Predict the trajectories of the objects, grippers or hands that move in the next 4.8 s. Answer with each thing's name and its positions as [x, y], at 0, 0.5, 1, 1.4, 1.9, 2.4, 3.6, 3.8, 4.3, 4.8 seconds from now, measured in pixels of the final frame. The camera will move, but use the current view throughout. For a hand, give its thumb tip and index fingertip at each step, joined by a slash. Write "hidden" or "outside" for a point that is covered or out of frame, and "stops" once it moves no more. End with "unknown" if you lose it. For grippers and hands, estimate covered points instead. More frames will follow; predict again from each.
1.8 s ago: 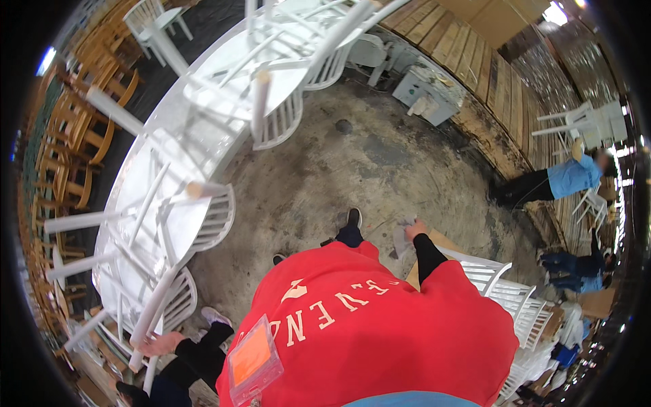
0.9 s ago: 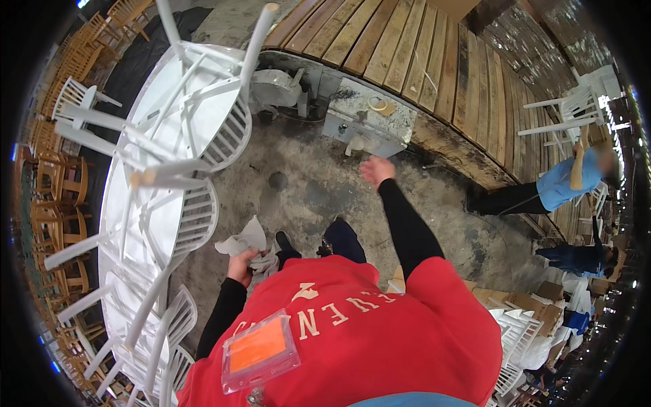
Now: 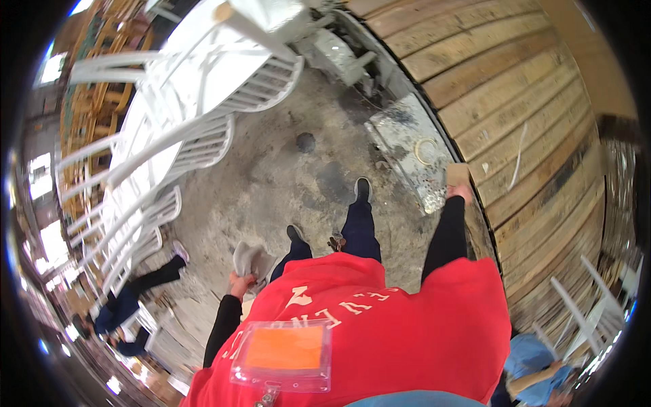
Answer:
grey cloth rag: [251, 263] [215, 261] [191, 310] [160, 293] [123, 291] [106, 280] [102, 268] stops
brown sandpaper piece: [458, 176] [212, 252] [168, 300] [154, 243] [141, 252] [120, 261] [97, 276] stops
left hand: [256, 275]/[252, 268] [215, 259]/[203, 242] [174, 302]/[172, 293] [152, 290]/[143, 289] [109, 285]/[111, 284] [98, 275]/[98, 272] [104, 266]/[103, 263] stops
right hand: [464, 176]/[461, 178] [211, 252]/[203, 246] [164, 297]/[167, 296] [152, 240]/[150, 238] [138, 251]/[139, 247] [116, 259]/[117, 254] [99, 275]/[95, 276] stops

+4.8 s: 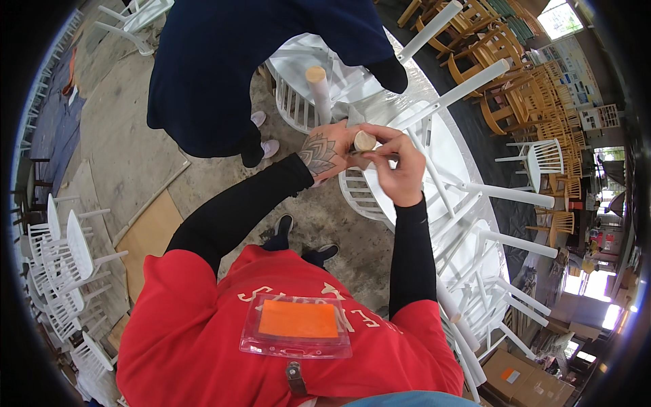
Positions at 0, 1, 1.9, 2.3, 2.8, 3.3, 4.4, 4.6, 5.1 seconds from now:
grey cloth rag: [351, 118] [329, 159] [311, 172] [317, 178] stops
brown sandpaper piece: [372, 155] [416, 207] [389, 206] [357, 150] [372, 155] [355, 150] [358, 150] [368, 150] [364, 152]
left hand: [368, 162]/[371, 142] [361, 159]/[358, 130] [357, 157]/[361, 131] [354, 155]/[361, 131] [354, 159]/[369, 136] [350, 160]/[366, 137] [353, 161]/[364, 139] [357, 158]/[365, 140] [354, 154]/[362, 135]
right hand: [362, 152]/[378, 149] [429, 197]/[423, 194] [377, 207]/[388, 201] [357, 155]/[367, 148] [364, 153]/[380, 152] [354, 148]/[372, 154] [361, 150]/[367, 151] [365, 147]/[374, 145] [359, 151]/[371, 151]

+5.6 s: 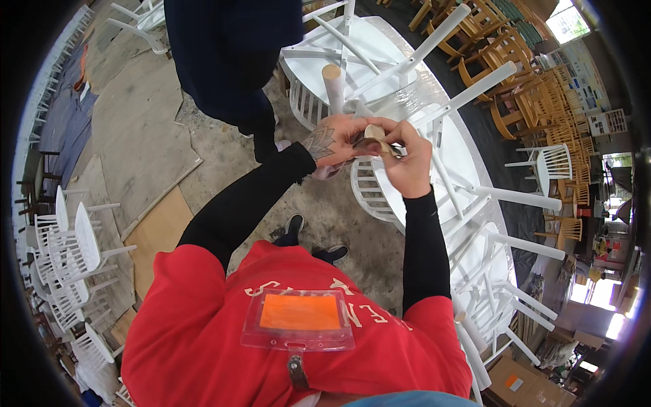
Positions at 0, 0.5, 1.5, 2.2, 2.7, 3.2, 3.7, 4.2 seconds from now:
grey cloth rag: [328, 169] [333, 162] [317, 156] [319, 168] [319, 182] [327, 176] [317, 155] [319, 175]
brown sandpaper piece: [378, 146] [435, 173] [393, 209] [390, 212] [388, 172] [445, 137] hidden hidden
left hand: [366, 148]/[377, 131] [371, 152]/[368, 125] [367, 137]/[368, 129] [372, 139]/[367, 128] [367, 156]/[374, 131] [379, 154]/[373, 136] [365, 137]/[362, 128] [327, 113]/[340, 126]
right hand: [375, 142]/[381, 133] [442, 166]/[436, 158] [396, 201]/[390, 194] [396, 204]/[389, 198] [383, 169]/[396, 159] [442, 136]/[449, 134] [354, 284]/[364, 283] [358, 329]/[366, 327]

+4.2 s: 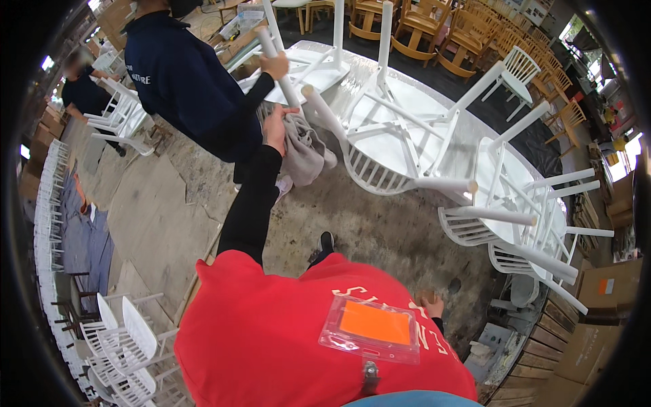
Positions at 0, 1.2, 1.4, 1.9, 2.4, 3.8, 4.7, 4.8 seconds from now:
grey cloth rag: [302, 151] [475, 287] [494, 289] [522, 322] [520, 328] [457, 195] [444, 184] [461, 211]
brown sandpaper piece: hidden [494, 366] [504, 365] [524, 352] stops
left hand: [283, 103]/[298, 109] [473, 293]/[470, 281] [493, 292]/[494, 279] [522, 314]/[526, 304] [517, 326]/[517, 311] [487, 185]/[486, 151] [499, 201]/[494, 169] [509, 204]/[503, 174]
right hand: [420, 296]/[429, 292] [491, 366]/[487, 365] [501, 366]/[498, 365] [518, 336]/[514, 335] [523, 320]/[521, 321] [438, 205]/[450, 176] [438, 201]/[441, 189] [451, 211]/[454, 201]

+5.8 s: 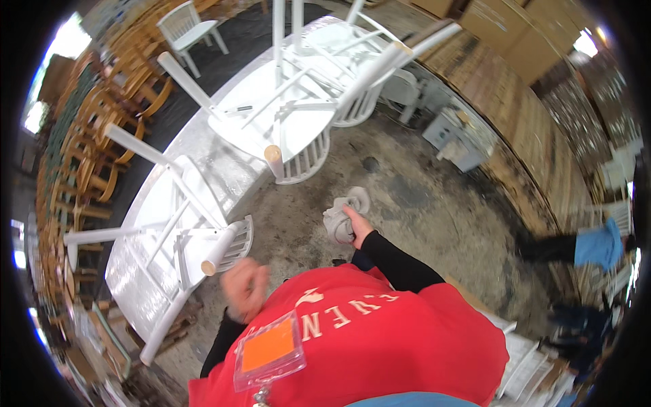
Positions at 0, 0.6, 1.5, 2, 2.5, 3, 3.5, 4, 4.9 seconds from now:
grey cloth rag: [344, 217] [282, 147] [258, 152] stops
white spindle-back chair: [341, 63] [341, 63] [341, 63] [352, 57] [365, 41] [373, 27] [366, 22] outside [513, 27]
left hand: [262, 272]/[260, 280] [293, 122]/[281, 123] [373, 103]/[367, 109] [361, 90]/[346, 98] [372, 63]/[368, 65] outside [375, 99]/[377, 106] outside/[374, 4] [536, 12]/[537, 13]
right hand: [341, 204]/[331, 208] [382, 129]/[369, 140] [374, 42]/[369, 38] [390, 76]/[383, 75] [413, 38]/[413, 39] [390, 6]/[375, 8] outside outside [514, 39]/[518, 42]

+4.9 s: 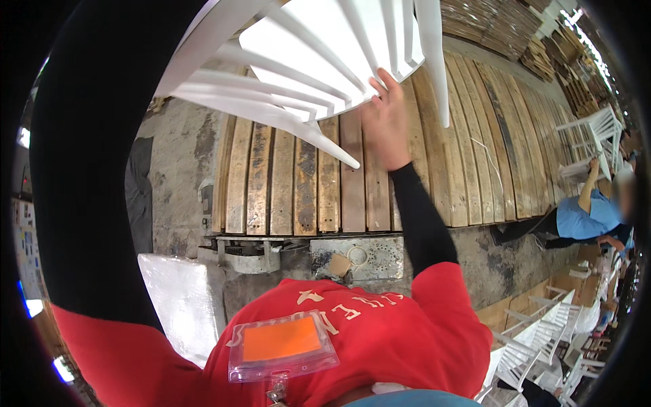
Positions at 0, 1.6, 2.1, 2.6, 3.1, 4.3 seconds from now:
white spindle-back chair: [331, 51] [367, 132] stops
white spindle-back chair: [213, 402] [213, 402] [213, 402] [205, 366] [215, 361] [193, 287]
left hand: outside [300, 335]/[304, 345] outside [221, 406]/outside [222, 400]/[232, 399] [228, 320]/[212, 324]
right hand: [356, 96]/[378, 72] [294, 274]/[303, 271] [217, 341]/[221, 342] [198, 345]/[202, 341] [199, 341]/[211, 343] [192, 230]/[202, 242]

